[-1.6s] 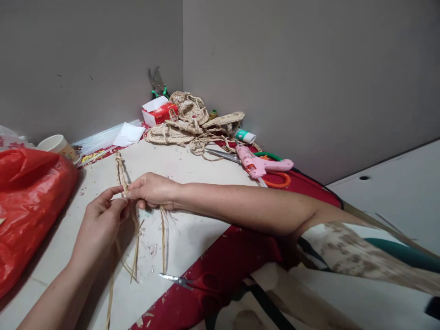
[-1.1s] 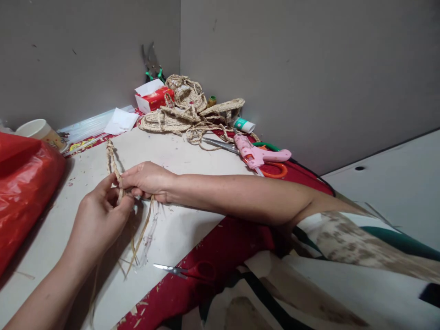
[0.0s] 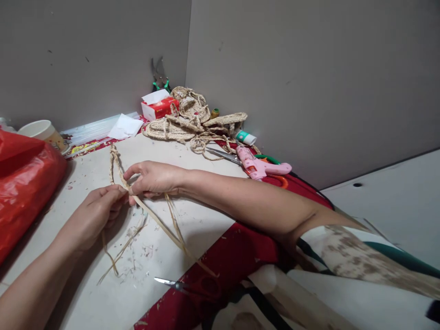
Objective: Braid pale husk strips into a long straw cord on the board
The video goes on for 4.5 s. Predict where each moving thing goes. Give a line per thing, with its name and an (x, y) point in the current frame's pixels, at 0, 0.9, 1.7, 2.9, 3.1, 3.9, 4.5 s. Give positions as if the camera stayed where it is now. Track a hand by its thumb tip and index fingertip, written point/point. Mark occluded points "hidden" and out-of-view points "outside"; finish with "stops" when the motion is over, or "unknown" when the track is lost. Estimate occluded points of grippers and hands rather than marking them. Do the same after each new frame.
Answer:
right hand: (133, 197)/(123, 182) (134, 191)/(143, 197) (133, 244)/(143, 248) (127, 195)/(140, 196) (130, 193)/(140, 195) (125, 200)/(139, 198) (124, 196)/(131, 198)

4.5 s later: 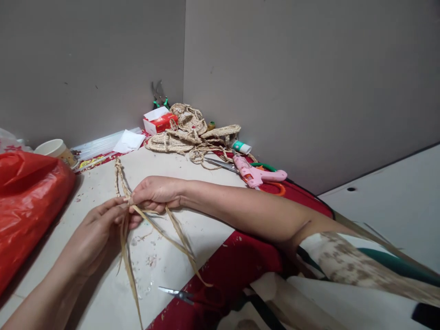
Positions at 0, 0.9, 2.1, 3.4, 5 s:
braided straw cord with loose ends: (129, 201) (135, 203) (132, 202) (131, 210) hidden
left hand: (128, 204)/(128, 206) (141, 204)/(138, 216) (137, 205)/(130, 215) unknown
right hand: (130, 206)/(137, 208) (144, 208)/(147, 211) (121, 191)/(139, 201) (129, 212)/(135, 215) (29, 235)/(30, 244)

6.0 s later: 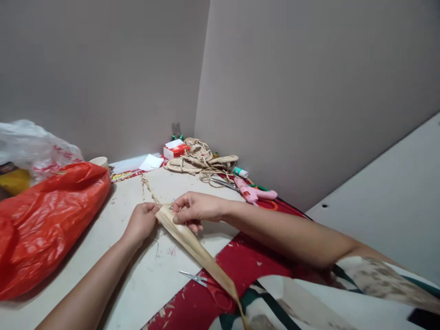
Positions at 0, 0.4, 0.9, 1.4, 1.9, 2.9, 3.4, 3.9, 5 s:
wide pale husk strip: (197, 250) (191, 262) (180, 265) (182, 260) (190, 215) (204, 252) (107, 240) stops
narrow pale husk strip: hidden hidden hidden hidden (172, 202) (166, 223) (93, 201) (195, 227) (202, 218)
right hand: (174, 223)/(177, 220) (168, 228)/(170, 226) (165, 225)/(168, 226) (163, 221)/(170, 225) (177, 184)/(181, 187) (172, 230)/(177, 236) (91, 204)/(96, 211) (157, 190)/(160, 198) (174, 180)/(181, 189)

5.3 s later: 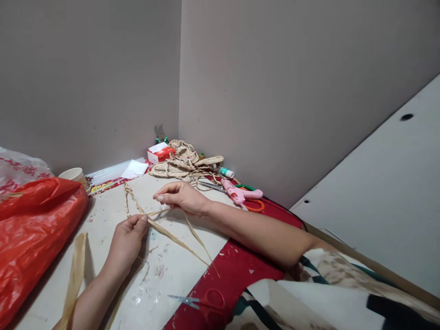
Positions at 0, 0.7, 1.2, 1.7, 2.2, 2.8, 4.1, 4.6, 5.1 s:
narrow pale husk strip: (192, 229) (155, 215) (199, 205) (199, 206) hidden hidden hidden hidden hidden
left hand: (151, 215)/(151, 224) (153, 214)/(151, 224) (154, 216)/(152, 223) (152, 216)/(150, 219) (154, 216)/(151, 219) (151, 219)/(149, 224) (155, 223)/(146, 220) (153, 220)/(143, 221) (147, 221)/(139, 223)
right hand: (155, 199)/(156, 199) (156, 214)/(157, 214) (155, 215)/(155, 215) (153, 216)/(155, 216) (154, 218)/(160, 224) (147, 225)/(149, 235) (139, 222)/(150, 231) (143, 225)/(155, 230) (142, 225)/(152, 230)

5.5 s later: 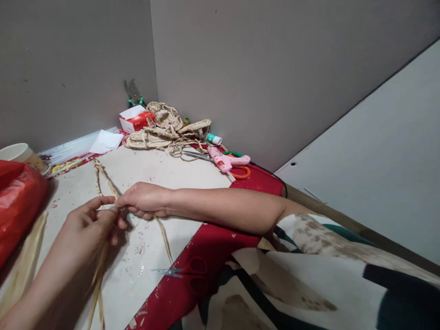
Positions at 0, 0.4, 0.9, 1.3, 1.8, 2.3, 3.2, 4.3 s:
braided straw cord with loose ends: (118, 204) (118, 204) (119, 202) (124, 202) (126, 201) (128, 203) (122, 199) (123, 206)
left hand: (126, 208)/(122, 204) (130, 216)/(122, 202) (125, 201)/(121, 214) (127, 203)/(124, 210) (128, 199)/(124, 213) (132, 200)/(126, 212) (127, 203)/(118, 218) (135, 228)/(129, 226)
right hand: (112, 209)/(128, 210) (116, 212)/(127, 209) (120, 209)/(122, 217) (124, 208)/(131, 212) (132, 206)/(138, 211) (134, 204)/(139, 209) (114, 187)/(130, 197) (119, 213)/(135, 214)

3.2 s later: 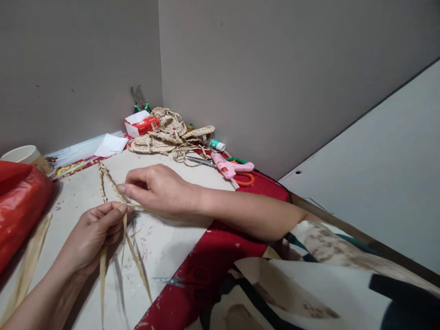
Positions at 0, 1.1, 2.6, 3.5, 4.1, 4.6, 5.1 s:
wide pale husk strip: (29, 261) (29, 261) (29, 261) (29, 261) (29, 261) (29, 261) (27, 274)
left hand: (131, 208)/(121, 223) (137, 234)/(132, 232) (134, 210)/(129, 224) (133, 208)/(118, 229) (136, 211)/(130, 222) (135, 211)/(129, 223) (67, 218)/(45, 232)
right hand: (119, 193)/(134, 202) (123, 218)/(138, 219) (135, 214)/(138, 220) (137, 234)/(141, 238) (124, 208)/(134, 216) (121, 215)/(142, 209) (128, 208)/(143, 204)

